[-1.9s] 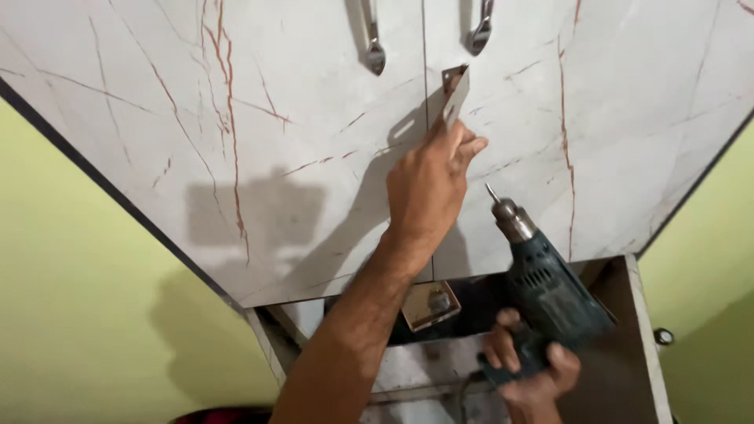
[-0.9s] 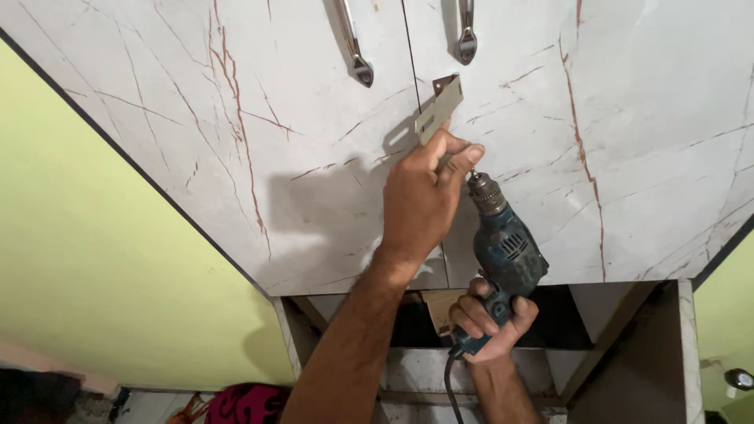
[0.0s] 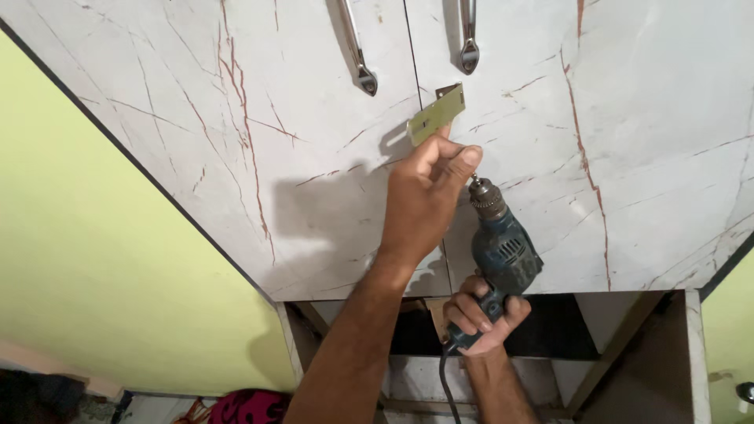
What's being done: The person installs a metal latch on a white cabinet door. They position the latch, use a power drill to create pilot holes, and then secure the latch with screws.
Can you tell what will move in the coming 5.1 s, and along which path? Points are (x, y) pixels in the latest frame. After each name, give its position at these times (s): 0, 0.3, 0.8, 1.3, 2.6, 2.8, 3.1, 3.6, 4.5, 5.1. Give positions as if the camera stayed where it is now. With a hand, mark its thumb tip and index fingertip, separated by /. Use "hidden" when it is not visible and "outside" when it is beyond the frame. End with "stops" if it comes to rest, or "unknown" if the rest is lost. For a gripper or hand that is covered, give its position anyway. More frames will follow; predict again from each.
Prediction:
dark teal corded power drill: (504, 253) (514, 256) (525, 260) (520, 255) (601, 287) (629, 293) (637, 303) (662, 334) (609, 352) (532, 289)
hinged metal hasp latch: (438, 112) (437, 113) (438, 110) (436, 112) (490, 118) (489, 116) (490, 114) (496, 103) (495, 94) (491, 94)
small metal screw: hidden (468, 164) (461, 160) (462, 165) (571, 174) (601, 174) (595, 178) (604, 178) (521, 158) (429, 131)
left hand: (476, 151)/(473, 166) (465, 149)/(466, 170) (459, 143)/(464, 158) (458, 143)/(461, 156) (468, 150)/(468, 121) (471, 156)/(471, 122) (479, 155)/(475, 119) (498, 153)/(472, 113) (503, 149)/(471, 111) (482, 151)/(470, 110)
right hand: (518, 304)/(489, 272) (523, 312)/(491, 276) (533, 318)/(502, 271) (529, 314)/(491, 279) (607, 350)/(571, 316) (628, 365)/(592, 329) (636, 377)/(600, 322) (651, 421)/(623, 349) (545, 410)/(568, 340) (494, 358)/(515, 301)

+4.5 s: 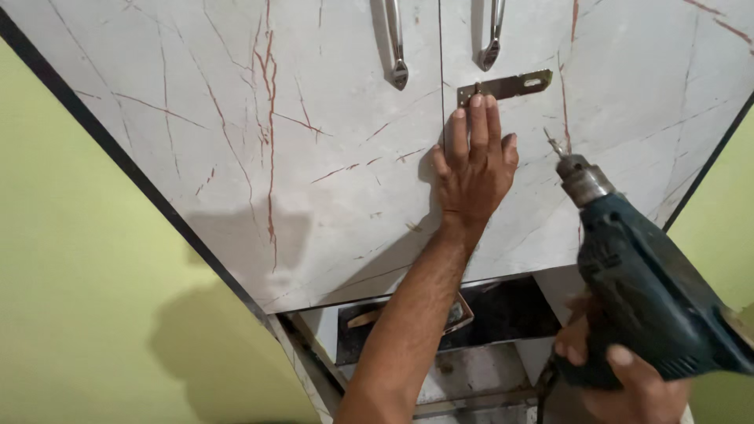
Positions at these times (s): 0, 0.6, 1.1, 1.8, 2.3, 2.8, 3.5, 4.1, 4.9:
dark teal corded power drill: (642, 283) (587, 234) (556, 203) (542, 195) (536, 195) (549, 186) (577, 176) (571, 176) (590, 170)
small metal screw: (548, 134) (479, 111) (461, 100) (446, 97) (442, 97) (447, 98) (475, 91) (471, 92) (484, 88)
left hand: (510, 136)/(488, 101) (494, 138)/(488, 100) (496, 139)/(484, 116) (500, 139)/(487, 105) (499, 134)/(483, 107) (511, 141)/(482, 109) (504, 143)/(480, 110) (509, 146)/(484, 111) (499, 148)/(479, 112)
right hand: (603, 339)/(599, 284) (565, 296)/(567, 251) (536, 266)/(553, 217) (521, 260)/(533, 213) (514, 257)/(527, 210) (523, 256)/(531, 223) (561, 258)/(564, 240) (556, 258)/(556, 236) (576, 262)/(581, 251)

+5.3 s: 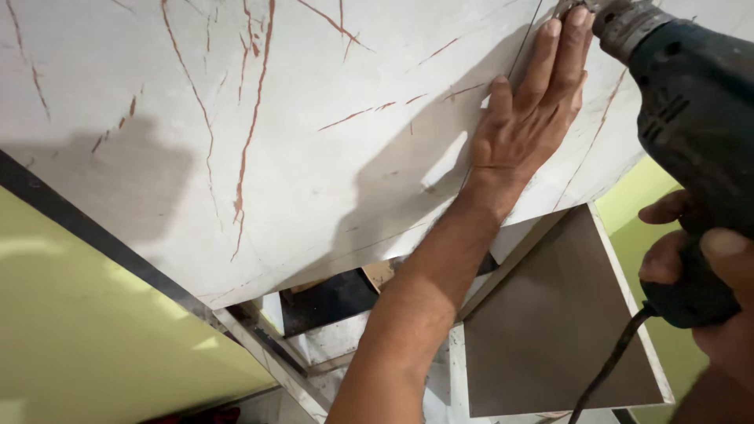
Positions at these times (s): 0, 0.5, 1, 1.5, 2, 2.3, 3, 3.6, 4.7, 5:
dark teal corded power drill: (705, 118) (702, 119) (707, 121) (711, 118) (722, 124) (748, 134) outside outside (463, 270) hidden
hinged metal hasp latch: (568, 6) (566, 8) (568, 9) (572, 4) outside (614, 1) (586, 44) (565, 77) (574, 64) (571, 51)
left hand: (562, 89)/(574, 39) (566, 83)/(575, 35) (567, 88)/(576, 37) (561, 83)/(575, 35) (566, 64)/(578, 20) (580, 40)/(582, 13) (575, 12)/outside (562, 16)/outside (557, 21)/(563, 16) (567, 16)/(563, 1)
right hand: (695, 233)/(665, 226) (698, 233)/(671, 217) (697, 231)/(668, 214) (703, 234)/(668, 200) (703, 229)/(663, 197) (711, 226)/(678, 173) (727, 224)/(713, 147) (741, 221)/(708, 152) (454, 286)/(473, 261) (438, 268)/(450, 245)

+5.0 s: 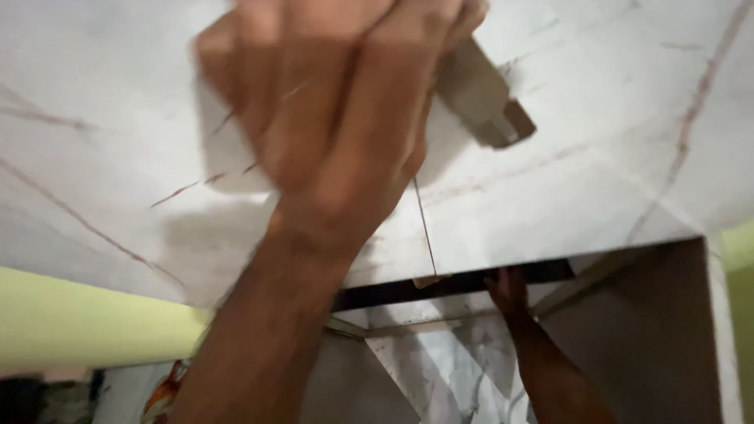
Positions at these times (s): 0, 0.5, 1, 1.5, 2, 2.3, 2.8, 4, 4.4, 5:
hinged metal hasp latch: (481, 92) (492, 75) (483, 76) (470, 91) (478, 79) (487, 75) (485, 79) (522, 21) (558, 12) (552, 15)
small metal screw: hidden (442, 15) (397, 122) (358, 216) (323, 299) (320, 303) (337, 282) hidden hidden hidden
left hand: (474, 20)/outside (465, 29)/outside (460, 8)/outside (461, 11)/outside (298, 311)/(341, 272) (293, 318)/(335, 282) (319, 296)/(353, 263) (405, 154)/(409, 141) (409, 147)/(416, 124) (417, 150)/(416, 126)
right hand: (480, 273)/(499, 248) (488, 251)/(502, 238) (541, 260)/(554, 254) (453, 165)/(542, 108) (452, 110)/(511, 68) (470, 104)/(521, 76) (471, 113)/(520, 78) (538, 55)/(560, 0) (526, 58)/(500, 36) (496, 82)/(477, 51)

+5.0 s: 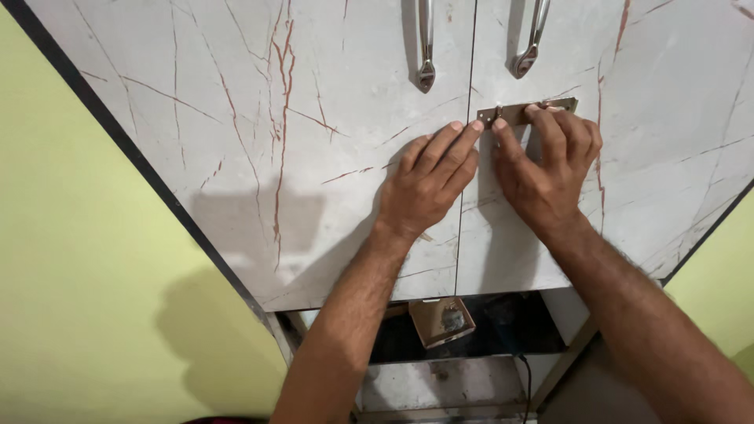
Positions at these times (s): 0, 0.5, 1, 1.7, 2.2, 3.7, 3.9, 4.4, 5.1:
hinged metal hasp latch: (525, 113) (526, 112) (525, 112) (500, 128) (473, 127) (473, 119) stops
left hand: (469, 162)/(470, 152) (471, 164)/(473, 153) (480, 159)/(481, 151) (483, 165)/(487, 151) (477, 164)/(482, 155) (451, 171)/(452, 164) stops
right hand: (504, 140)/(499, 121) (499, 139)/(496, 120) (542, 129)/(562, 100) (511, 159)/(523, 132) (500, 125)/(495, 111) (508, 123)/(505, 112) (510, 123)/(508, 110) (510, 120)/(508, 109) (509, 129)/(512, 109)

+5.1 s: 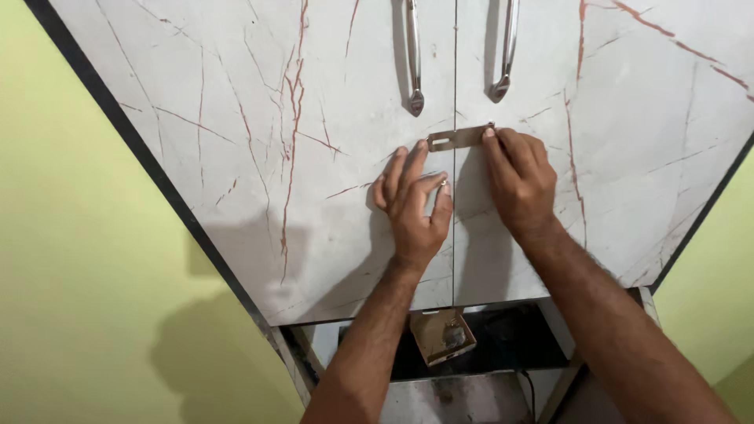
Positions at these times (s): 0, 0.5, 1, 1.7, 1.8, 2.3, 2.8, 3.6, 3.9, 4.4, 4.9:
hinged metal hasp latch: (461, 138) (465, 141) (470, 142) (499, 136) (503, 140) (498, 140) (511, 136) (515, 126) stops
small metal screw: (444, 183) (444, 177) (457, 173) hidden hidden hidden hidden hidden hidden hidden hidden
left hand: (444, 187)/(442, 180) (446, 184)/(444, 173) (458, 180)/(453, 171) (472, 176)/(473, 163) (472, 176)/(472, 166) (458, 166)/(456, 162) (468, 172)/(464, 166) (474, 166)/(479, 155) (475, 163)/(478, 156) (476, 161)/(476, 158) (480, 161)/(476, 162)
right hand: (490, 146)/(490, 129) (467, 153)/(488, 132) (475, 156)/(489, 133) (492, 145)/(498, 143) (493, 145)/(499, 145) (493, 146)/(496, 145) (507, 140)/(506, 140) (495, 160)/(494, 159) (480, 172)/(481, 158) (484, 166)/(485, 161) (482, 165)/(483, 158)

